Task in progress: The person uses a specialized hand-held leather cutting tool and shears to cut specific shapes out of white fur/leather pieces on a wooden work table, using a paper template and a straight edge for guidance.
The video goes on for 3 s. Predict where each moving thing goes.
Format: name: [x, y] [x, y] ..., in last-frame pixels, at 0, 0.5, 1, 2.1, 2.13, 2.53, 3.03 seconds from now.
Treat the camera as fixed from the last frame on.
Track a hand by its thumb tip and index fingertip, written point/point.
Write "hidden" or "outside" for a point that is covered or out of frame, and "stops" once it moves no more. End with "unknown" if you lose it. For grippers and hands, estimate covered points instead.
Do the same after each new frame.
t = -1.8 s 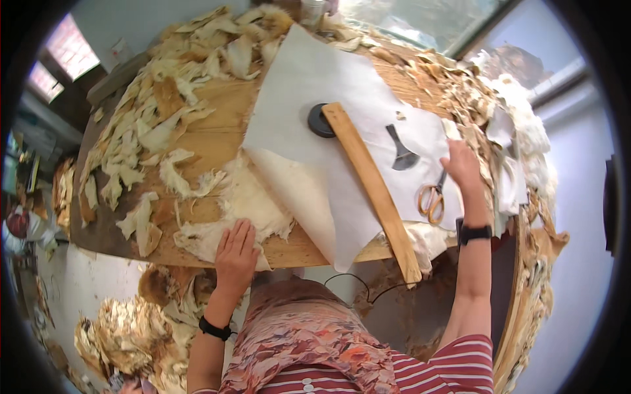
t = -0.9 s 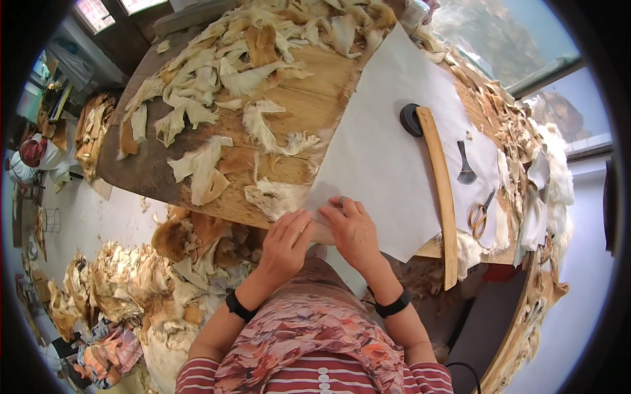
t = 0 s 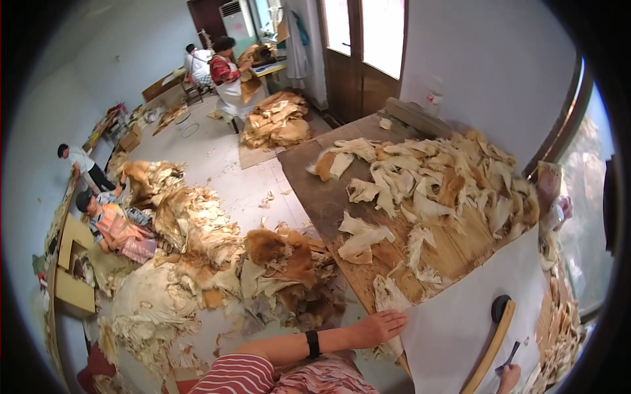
wooden straight edge: [493, 350] [493, 350] [481, 372] [431, 320] stops
black flared leather knife: [509, 360] [509, 364] [484, 369] [447, 314] [445, 314] [449, 306] [455, 329]
left hand: [392, 335]/[407, 325] [391, 333]/[406, 321] [389, 318]/[402, 301] [389, 304]/[398, 298] [389, 304]/[397, 298] [428, 298]/[430, 294] [423, 299]/[425, 293]
right hand: [505, 370]/[508, 371] [508, 359]/[508, 366] [478, 366]/[485, 376] [448, 299]/[453, 323] [445, 299]/[451, 324] [439, 304]/[435, 317] [459, 328]/[456, 319]

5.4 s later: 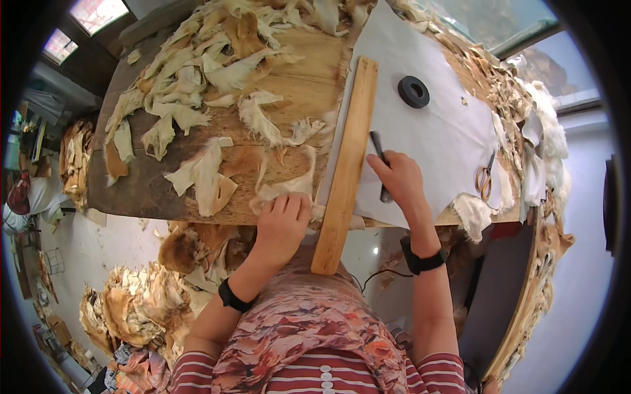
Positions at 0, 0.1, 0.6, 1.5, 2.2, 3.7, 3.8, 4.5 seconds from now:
wooden straight edge: [348, 165] [347, 167] [397, 163] [382, 198] [382, 198] [379, 198] [379, 197] [379, 191]
black flared leather knife: [382, 163] [368, 159] [400, 155] [367, 188] [331, 179] [365, 195] [365, 194] [425, 188]
cream fur offcut with long thin tail: [288, 189] [289, 188] [294, 195] [324, 216] [331, 218] [331, 228] [324, 227] [319, 181]
left hand: [303, 217]/[309, 201] [302, 219]/[300, 205] [309, 222]/[301, 215] [310, 216]/[301, 214] [312, 215]/[308, 215] [316, 236]/[314, 236] [310, 238]/[308, 238] [319, 233]/[311, 225]
right hand: [372, 158]/[382, 170] [355, 153]/[376, 163] [387, 161]/[410, 156] [370, 204]/[371, 187] [330, 196]/[320, 193] [368, 211]/[355, 208] [368, 211]/[356, 209] [419, 196]/[426, 182]

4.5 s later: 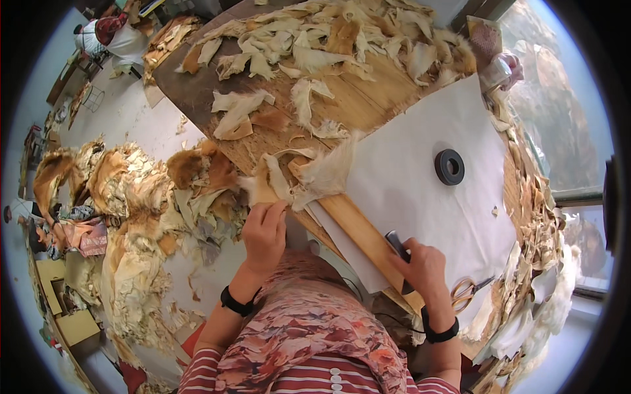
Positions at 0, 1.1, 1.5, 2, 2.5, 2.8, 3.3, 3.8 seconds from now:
black flared leather knife: [402, 256] [386, 259] [386, 257] [387, 256] [392, 254] stops
cream fur offcut with long thin tail: [315, 177] [319, 176] [300, 108] [312, 62] stops
curved white fur scrap: [306, 104] [306, 104] [311, 103] [316, 101] [322, 102] [308, 133] [283, 193] [260, 255]
left hand: [283, 216]/[281, 203] [296, 214]/[296, 200] [269, 93]/[269, 89] [313, 151]/[323, 142] [331, 115]/[334, 109] [338, 136]/[340, 130] [336, 152]/[338, 143] [253, 249]/[259, 243]
right hand: [392, 258]/[408, 252] [376, 267]/[396, 247] [376, 266]/[396, 248] [374, 270]/[395, 252] [377, 269]/[399, 251] [382, 267]/[402, 252] [383, 265]/[401, 247] [378, 266]/[399, 245]

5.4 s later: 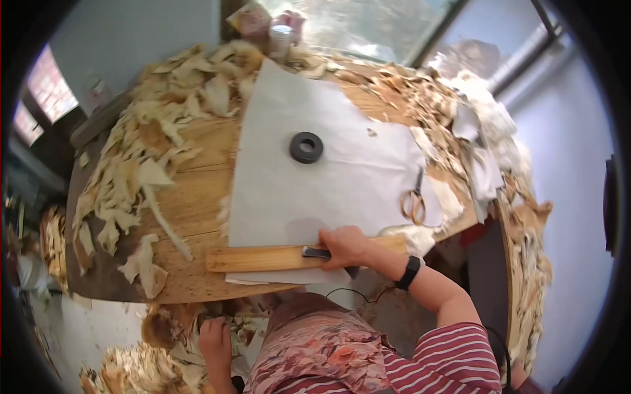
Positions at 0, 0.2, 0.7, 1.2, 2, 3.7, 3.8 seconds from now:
wooden straight edge: [306, 256] [323, 259] [447, 182] [462, 177] [458, 143] stops
black flared leather knife: [325, 255] [331, 261] [445, 196] [462, 190] [400, 120] [408, 115] [408, 115]
left hand: [228, 329]/[225, 322] [240, 318]/[238, 310] [319, 286]/[318, 273] [318, 237]/[310, 217] [312, 235]/[290, 218] [318, 234]/[298, 215] [318, 233]/[298, 214]
right hand: [324, 265]/[326, 244] [330, 267]/[334, 246] [433, 201]/[440, 197] [452, 193]/[461, 194] [391, 121]/[396, 120] [347, 117]/[344, 105] [345, 121]/[341, 108]

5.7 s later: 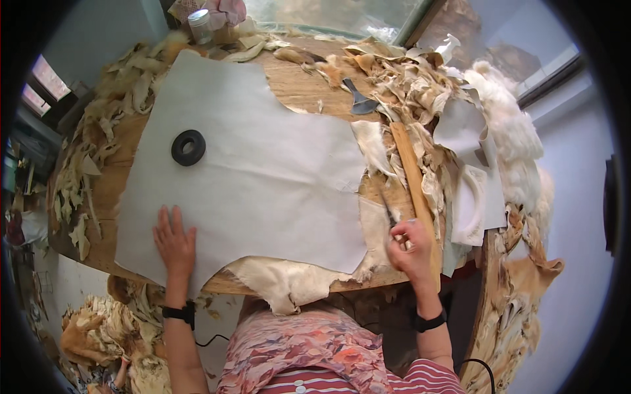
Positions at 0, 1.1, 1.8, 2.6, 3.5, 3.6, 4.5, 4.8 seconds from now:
white paper template: [232, 172] [232, 172] [232, 172] [232, 172] [234, 176] [235, 177] [214, 178] [224, 180]
copper-handled shears: [397, 227] [439, 184] [439, 184] hidden hidden hidden hidden hidden
large cream fur hide: [286, 281] [286, 281] [286, 281] [286, 281] [289, 279] [289, 280] [249, 290] [253, 289]
left hand: [189, 230]/[175, 208] [190, 224]/[177, 203] [180, 223]/[168, 204] [182, 225]/[174, 207] [152, 150]/[156, 146] [152, 150]/[156, 147] [155, 146]/[155, 131] [195, 235]/[189, 205]
right hand: [395, 243]/[396, 235] [359, 185]/[360, 184] [485, 221]/[484, 220] [373, 215]/[374, 195] [370, 198]/[380, 173] [369, 198]/[379, 173] [352, 226]/[367, 205] [355, 213]/[357, 195]

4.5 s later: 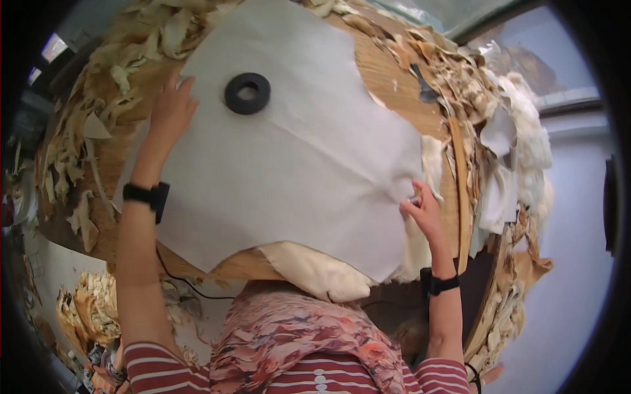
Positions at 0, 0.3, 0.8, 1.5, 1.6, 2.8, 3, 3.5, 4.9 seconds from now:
white paper template: [276, 143] [291, 147] [291, 147] [289, 139] [287, 137] [321, 35] stops
large cream fur hide: [315, 271] [319, 270] [319, 270] [319, 270] [319, 270] [294, 199] [282, 187] [277, 166] [291, 186]
left hand: [192, 98]/[192, 79] [250, 210]/[248, 174] [294, 257]/[275, 241] [295, 254]/[276, 240] [295, 255]/[275, 241] [175, 199]/[166, 187] [173, 194]/[170, 188] [155, 155]/[151, 157] [159, 201]/[156, 180]
right hand: [405, 207]/[418, 189] [420, 198]/[421, 181] [385, 249]/[374, 243] [399, 216]/[396, 214] [406, 197]/[404, 195] [361, 216]/[351, 201] [279, 240]/[271, 220] [301, 182]/[296, 184] [338, 192]/[333, 180]

